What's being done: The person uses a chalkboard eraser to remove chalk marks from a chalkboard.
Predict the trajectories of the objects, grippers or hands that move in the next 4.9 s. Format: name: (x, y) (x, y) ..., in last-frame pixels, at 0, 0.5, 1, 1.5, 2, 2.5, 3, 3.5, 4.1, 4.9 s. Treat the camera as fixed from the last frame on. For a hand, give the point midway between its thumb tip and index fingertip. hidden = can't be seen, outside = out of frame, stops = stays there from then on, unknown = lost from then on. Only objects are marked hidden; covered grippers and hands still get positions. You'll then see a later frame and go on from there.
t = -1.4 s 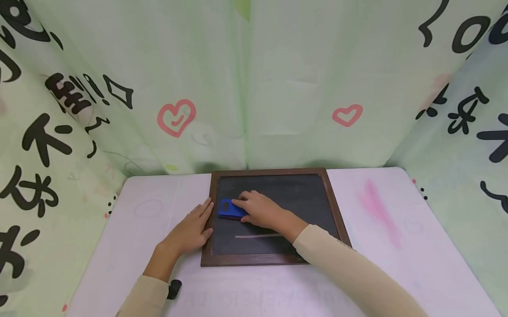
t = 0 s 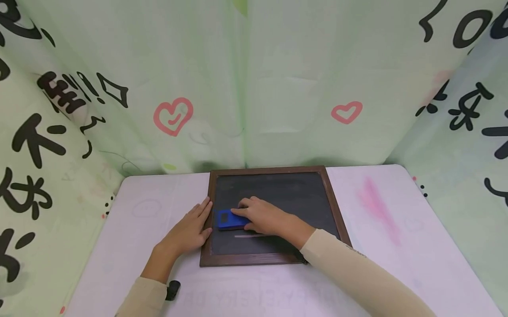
blue chalkboard eraser: (234, 219) (259, 216) (284, 214) (307, 214) (312, 216) (311, 224) (304, 228) (291, 230) (266, 231) (227, 239)
right hand: (245, 218) (268, 215) (293, 213) (316, 214) (321, 216) (321, 223) (315, 228) (300, 229) (275, 229) (237, 238)

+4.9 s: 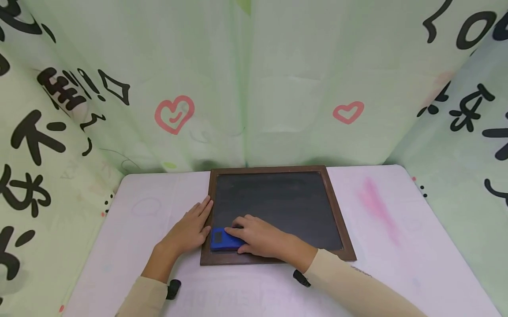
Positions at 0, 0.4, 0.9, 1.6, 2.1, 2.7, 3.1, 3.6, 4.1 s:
blue chalkboard eraser: (228, 239) (227, 241) (239, 240) (280, 234) (308, 232) (316, 231) (302, 229) (267, 228) (239, 224)
right hand: (238, 238) (238, 240) (250, 239) (289, 233) (318, 230) (326, 229) (311, 227) (276, 227) (248, 223)

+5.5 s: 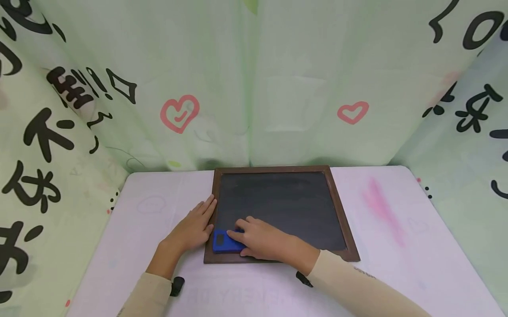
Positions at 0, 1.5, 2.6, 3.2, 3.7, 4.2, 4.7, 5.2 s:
blue chalkboard eraser: (230, 241) (307, 229) (314, 202) (317, 187) (336, 170) (371, 173) (380, 194) (378, 200)
right hand: (241, 241) (316, 226) (323, 200) (327, 189) (344, 173) (375, 174) (386, 195) (383, 204)

